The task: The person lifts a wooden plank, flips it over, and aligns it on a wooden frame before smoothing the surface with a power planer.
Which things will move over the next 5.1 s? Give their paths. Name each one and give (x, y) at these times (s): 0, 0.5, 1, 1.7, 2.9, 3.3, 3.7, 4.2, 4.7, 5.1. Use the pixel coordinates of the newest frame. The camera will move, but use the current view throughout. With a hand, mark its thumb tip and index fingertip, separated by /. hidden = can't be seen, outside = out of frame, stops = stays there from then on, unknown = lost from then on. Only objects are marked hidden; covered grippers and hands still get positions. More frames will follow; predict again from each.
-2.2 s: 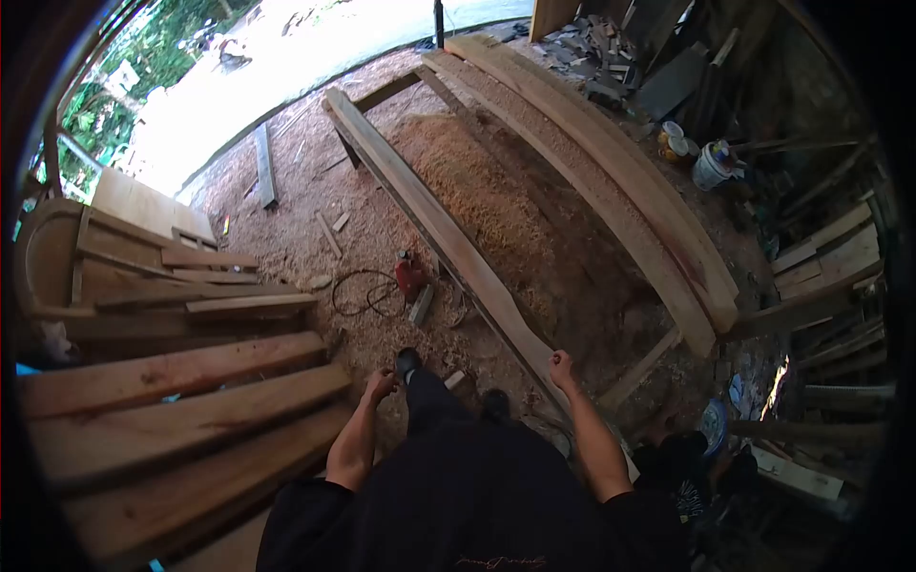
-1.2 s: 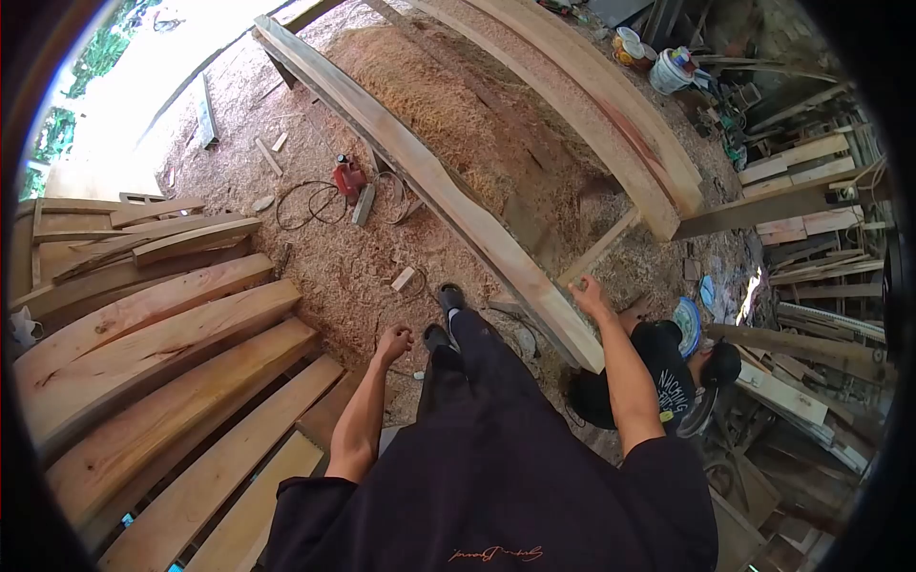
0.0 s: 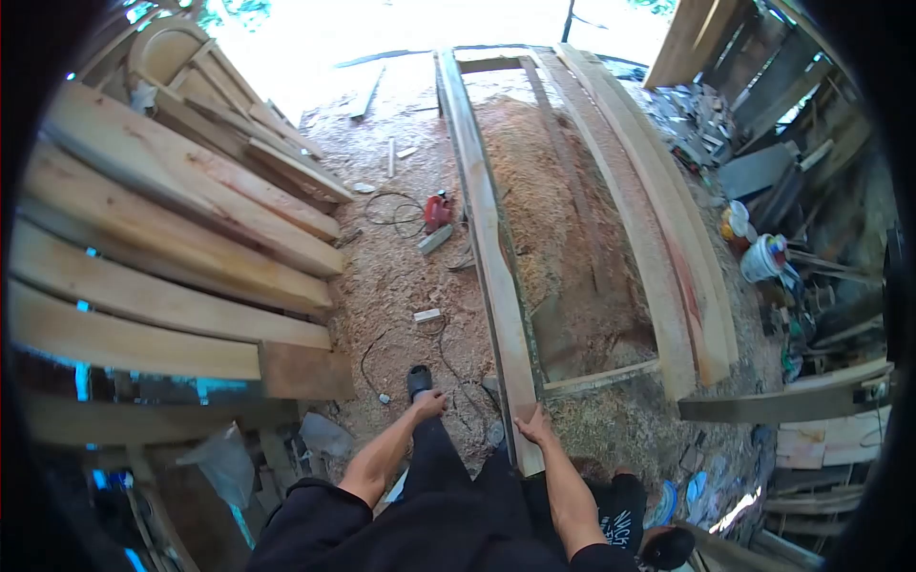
long pale wooden plank: (490, 240) (492, 247) (493, 249) (496, 272) (484, 276) (484, 281) (485, 289) (484, 278) (519, 276) (522, 284)
left hand: (447, 393)/(448, 399) (521, 413)/(517, 411) (511, 424)/(515, 423) (518, 462)/(530, 467) (490, 452)/(499, 453) (494, 452)/(498, 447) (516, 455)/(496, 442) (530, 464)/(505, 452) (581, 453)/(557, 443) (573, 448)/(550, 441)
right hand: (514, 420)/(539, 401) (528, 417)/(533, 410) (518, 421)/(528, 407) (515, 432)/(536, 404) (494, 439)/(519, 414) (495, 440)/(520, 414) (518, 429)/(515, 416) (522, 451)/(519, 452) (574, 427)/(566, 439) (579, 420)/(571, 432)

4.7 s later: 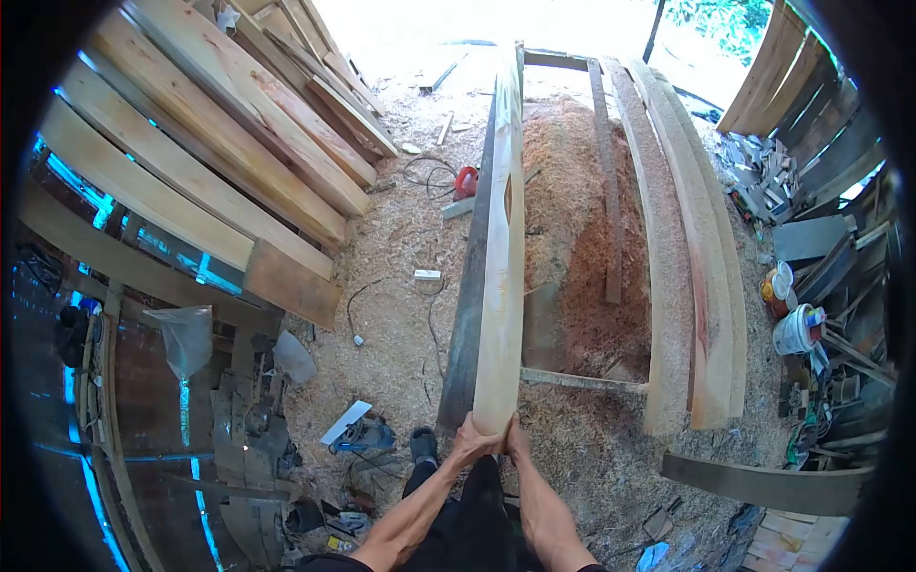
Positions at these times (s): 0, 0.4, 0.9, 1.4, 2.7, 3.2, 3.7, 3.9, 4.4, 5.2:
long pale wooden plank: (504, 229) (508, 240) (492, 244) (491, 257) (490, 272) (484, 269) (476, 260) (475, 258) (481, 260) (492, 265)
left hand: (501, 435)/(482, 415) (501, 432)/(481, 416) (471, 421)/(453, 405) (478, 415)/(460, 388) (483, 423)/(463, 398) (475, 433)/(454, 406) (434, 428)/(416, 400) (438, 429)/(419, 401) (454, 430)/(433, 412) (461, 435)/(440, 446)
right hand: (517, 414)/(507, 429) (523, 405)/(513, 420) (504, 408)/(509, 414) (504, 410)/(513, 401) (502, 417)/(507, 406) (493, 430)/(498, 419) (453, 433)/(472, 438) (452, 431)/(473, 438) (478, 435)/(492, 440) (483, 445)/(489, 440)

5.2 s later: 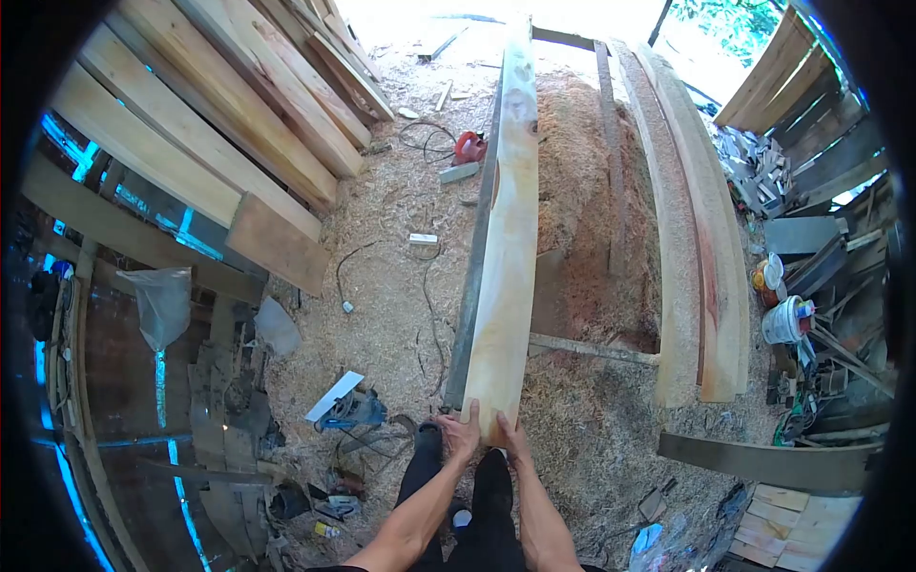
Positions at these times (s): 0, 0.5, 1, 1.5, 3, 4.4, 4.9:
long pale wooden plank: (512, 217) (516, 223) (519, 226) (511, 226) (504, 204) (501, 168) (507, 181)
left hand: (477, 405)/(451, 418) (485, 407)/(476, 421) (483, 423)/(483, 435) (464, 417)/(488, 424) (511, 343)/(478, 326) (501, 346)/(468, 316) (514, 375)/(477, 346)
right hand: (500, 416)/(503, 411) (502, 421)/(503, 417) (501, 438)/(528, 442) (497, 439)/(519, 444) (500, 385)/(500, 371) (480, 226)/(512, 216) (489, 250)/(518, 240)

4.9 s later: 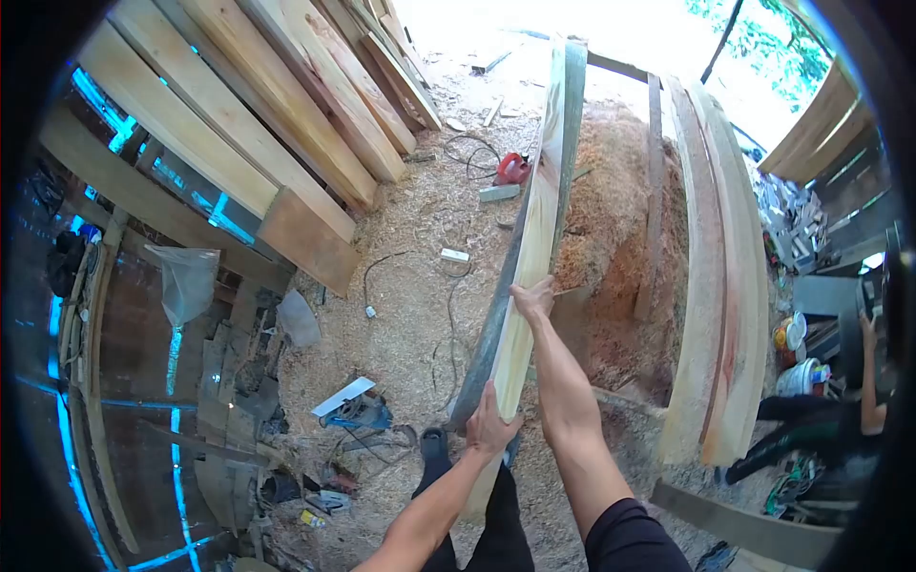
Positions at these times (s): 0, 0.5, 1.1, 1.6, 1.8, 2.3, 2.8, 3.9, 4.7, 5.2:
long pale wooden plank: (542, 222) (519, 287) (525, 292) (530, 307) (528, 314) (501, 346) (489, 359) (500, 320) (542, 238) (537, 212)
left hand: (518, 416)/(488, 382) (506, 419)/(477, 383) (514, 422)/(482, 389) (509, 460)/(479, 420) (509, 460)/(481, 418) (480, 492)/(455, 450) (470, 490)/(448, 453) (459, 473)/(459, 443) (462, 393)/(506, 374) (516, 280)/(538, 289)
right hand: (515, 288)/(546, 281) (517, 397)/(511, 390) (500, 466)/(489, 453) (485, 475)/(490, 458) (486, 479)/(491, 462) (460, 509)/(464, 490) (441, 527)/(469, 515) (438, 509)/(481, 503) (463, 445)/(500, 442) (489, 338)/(528, 345)

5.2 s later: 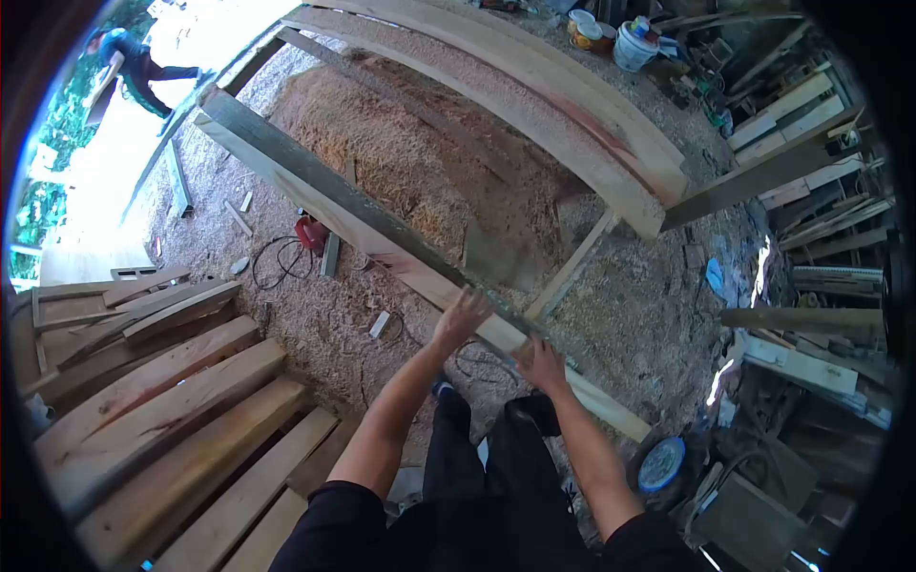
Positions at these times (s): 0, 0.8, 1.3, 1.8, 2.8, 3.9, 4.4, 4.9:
long pale wooden plank: (415, 272) (360, 234) (283, 197) (259, 174) (222, 140) (239, 121) (246, 105) (253, 115)
left hand: (476, 323)/(493, 307) (354, 272)/(374, 225) (247, 211)/(257, 183) (199, 184)/(205, 154) (194, 134)/(204, 109) (207, 115)/(221, 103) (219, 104)/(233, 89) (226, 107)/(238, 97)
right hand: (520, 367)/(536, 335) (416, 291)/(443, 248) (318, 247)/(340, 206) unknown

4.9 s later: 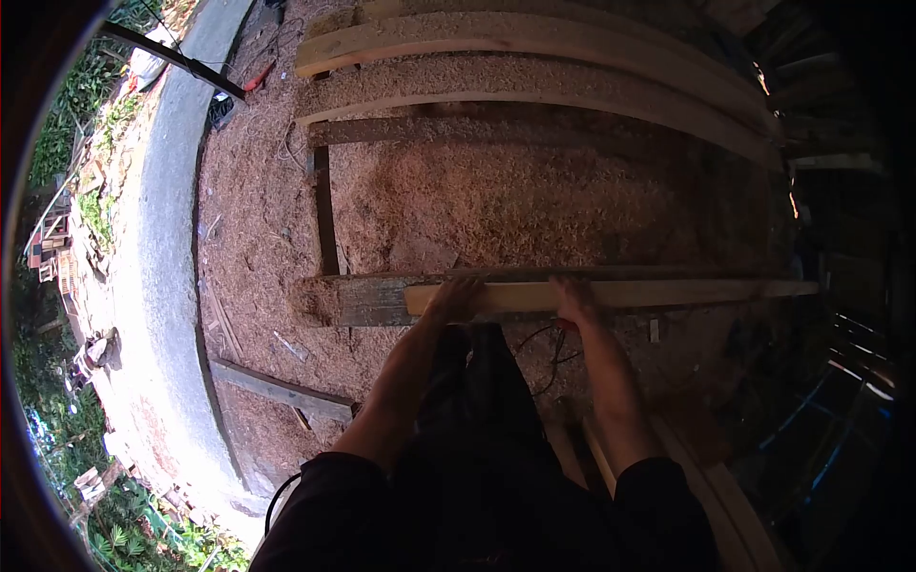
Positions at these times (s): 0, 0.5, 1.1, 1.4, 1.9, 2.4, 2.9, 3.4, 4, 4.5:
long pale wooden plank: (637, 295) (630, 292) (549, 286) (541, 286) (551, 286) (635, 275) stops
left hand: (477, 305)/(482, 278) (462, 312)/(468, 281) (357, 317)/(363, 289) (344, 318)/(353, 292) (349, 321)/(352, 289) (439, 380)/(439, 360) (542, 386)/(540, 376) (561, 370)/(555, 366) (571, 351)/(571, 341) (573, 327)/(577, 320)
right hand: (563, 310)/(554, 277) (552, 309)/(542, 280) (448, 310)/(439, 285) (435, 313)/(426, 286) (464, 311)/(460, 280) (523, 431)/(525, 428) (545, 467)/(541, 471) (590, 458)/(590, 457) (602, 372)/(607, 358) (573, 329)/(574, 319)

